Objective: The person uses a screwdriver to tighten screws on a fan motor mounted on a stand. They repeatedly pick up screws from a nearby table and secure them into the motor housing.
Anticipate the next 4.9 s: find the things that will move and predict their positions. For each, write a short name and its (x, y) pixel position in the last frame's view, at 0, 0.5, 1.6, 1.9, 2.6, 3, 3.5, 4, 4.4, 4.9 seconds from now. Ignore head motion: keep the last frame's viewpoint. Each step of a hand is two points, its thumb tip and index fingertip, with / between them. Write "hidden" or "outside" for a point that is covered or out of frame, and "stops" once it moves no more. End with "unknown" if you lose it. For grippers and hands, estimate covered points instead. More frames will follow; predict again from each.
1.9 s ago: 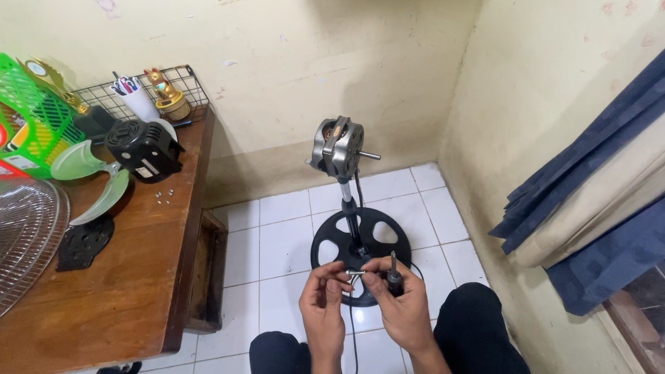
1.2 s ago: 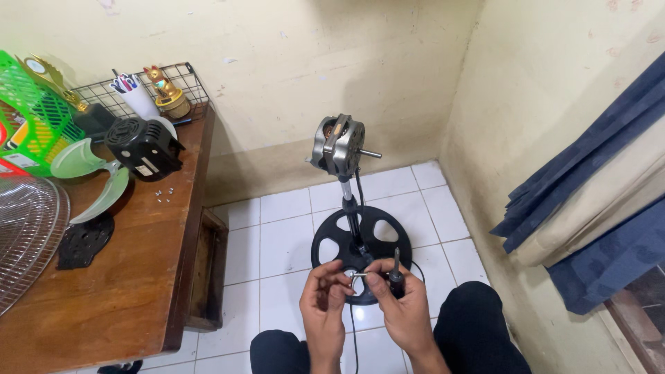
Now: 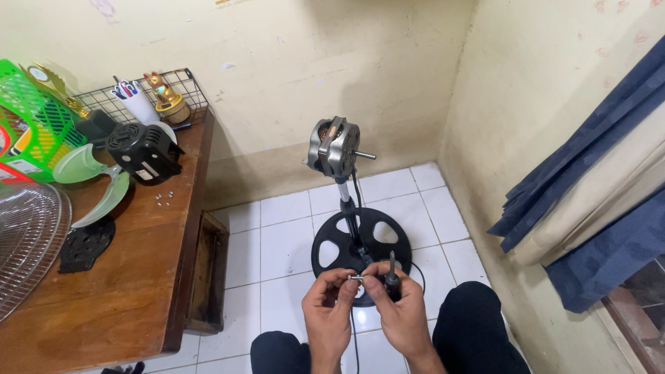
left hand: (355, 281)/(353, 275) (359, 288)/(357, 277) (352, 274)/(353, 270) (353, 273)/(357, 274) (346, 272)/(357, 276) (355, 275)/(357, 274) (334, 272)/(328, 252) (352, 272)/(355, 271) (351, 279)/(338, 253) (354, 280)/(354, 274)

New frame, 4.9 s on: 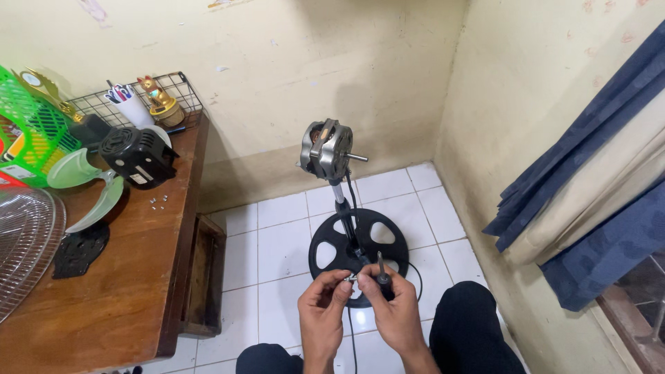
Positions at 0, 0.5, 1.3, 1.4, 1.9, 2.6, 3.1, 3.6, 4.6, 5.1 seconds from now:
left hand: (350, 282)/(350, 276) (343, 284)/(344, 278) (330, 274)/(343, 288) (341, 274)/(347, 288) (351, 282)/(351, 270) (350, 281)/(351, 276) (339, 277)/(345, 283) (337, 279)/(341, 275) (347, 283)/(346, 277) (347, 280)/(347, 277)

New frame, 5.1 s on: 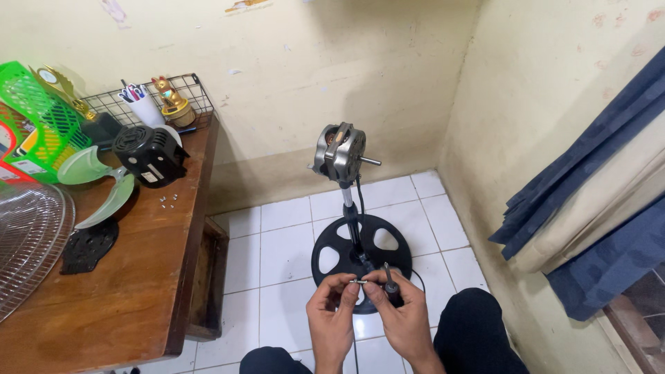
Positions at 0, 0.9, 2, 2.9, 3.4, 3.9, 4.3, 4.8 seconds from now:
black-handled screwdriver: (391, 285) (387, 287) (242, 211) (184, 187) (178, 190) (172, 194) stops
long silver screw: (359, 282) (353, 285) (216, 217) (163, 192) (161, 193) (155, 194) (155, 196) (159, 200)
left hand: (356, 284)/(356, 280) (351, 286)/(351, 275) (214, 221)/(216, 218) (164, 196)/(160, 194) (160, 197)/(160, 193) (152, 202)/(156, 192) (159, 201)/(158, 194) (158, 203)/(147, 192)
right hand: (366, 286)/(364, 282) (362, 291)/(361, 283) (233, 219)/(233, 213) (179, 194)/(182, 189) (176, 196)/(176, 192) (171, 200)/(173, 195) stops

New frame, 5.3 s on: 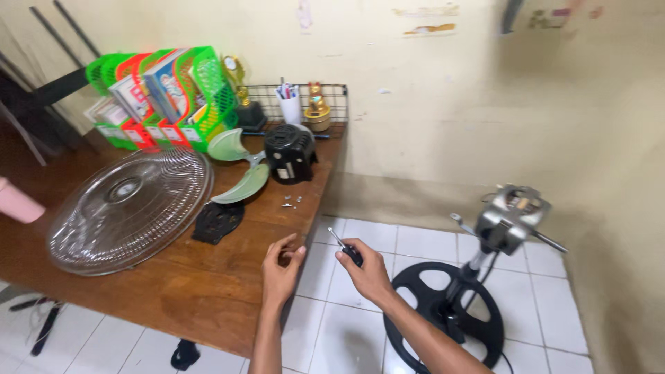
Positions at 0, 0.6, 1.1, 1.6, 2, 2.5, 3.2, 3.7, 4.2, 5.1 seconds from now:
black-handled screwdriver: (347, 248) (587, 271) (612, 243) (647, 277) outside outside (629, 289) (633, 282) (653, 287) (660, 303)
metal fan motor: (512, 219) (512, 219) (539, 248) (574, 254) (587, 255) (599, 260) (587, 257) (595, 256) (594, 255) (582, 258)
left hand: (302, 250)/(295, 237) (518, 285)/(491, 240) (559, 263)/(516, 218) (588, 237)/(565, 206) (637, 211)/(614, 229) (638, 208)/(623, 233) (623, 207)/(609, 231) (628, 211)/(617, 229) (628, 213)/(613, 233) (616, 216)/(607, 224)
right hand: (338, 255)/(342, 246) (572, 271)/(559, 255) (605, 248)/(594, 239) (631, 275)/(625, 258) outside/(645, 294) outside (623, 297)/(622, 267) (646, 286)/(619, 266) (657, 318)/(643, 267) (659, 299)/outside

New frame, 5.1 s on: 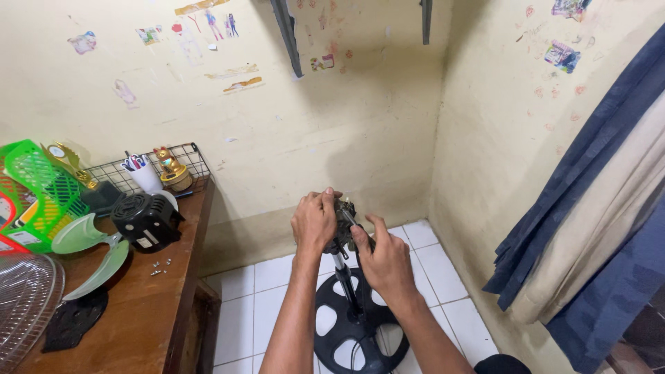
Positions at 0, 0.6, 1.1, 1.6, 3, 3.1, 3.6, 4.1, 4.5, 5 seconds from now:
left hand: (328, 190)/(338, 196) (332, 191)/(339, 197) (332, 191)/(340, 195) (329, 191)/(338, 200) (331, 190)/(339, 198) (331, 190)/(340, 198) (336, 196)/(339, 198) stops
right hand: (356, 230)/(367, 221) (361, 238)/(362, 222) (359, 230)/(368, 236) (358, 240)/(361, 222) (360, 232)/(366, 235) (360, 233)/(366, 229) (355, 233)/(366, 222) (362, 233)/(365, 226) (354, 235)/(369, 214) (358, 239)/(360, 222)

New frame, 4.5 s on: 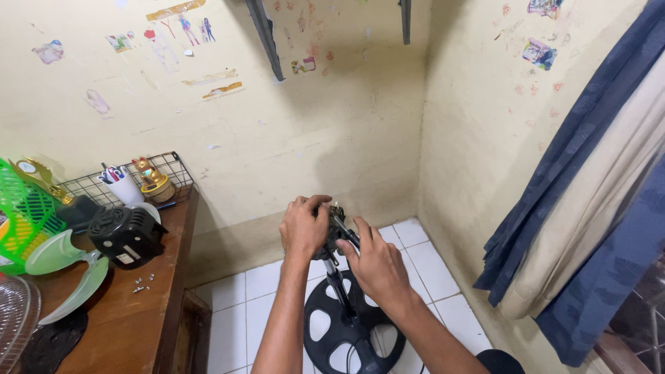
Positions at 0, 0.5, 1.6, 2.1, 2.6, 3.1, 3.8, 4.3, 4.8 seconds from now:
right hand: (342, 241)/(356, 219) (346, 246)/(347, 228) (350, 236)/(355, 232) (347, 243)/(349, 224) (344, 238)/(350, 227) (348, 233)/(358, 226) (345, 241)/(349, 229) (344, 240)/(350, 229) (346, 236)/(353, 240)

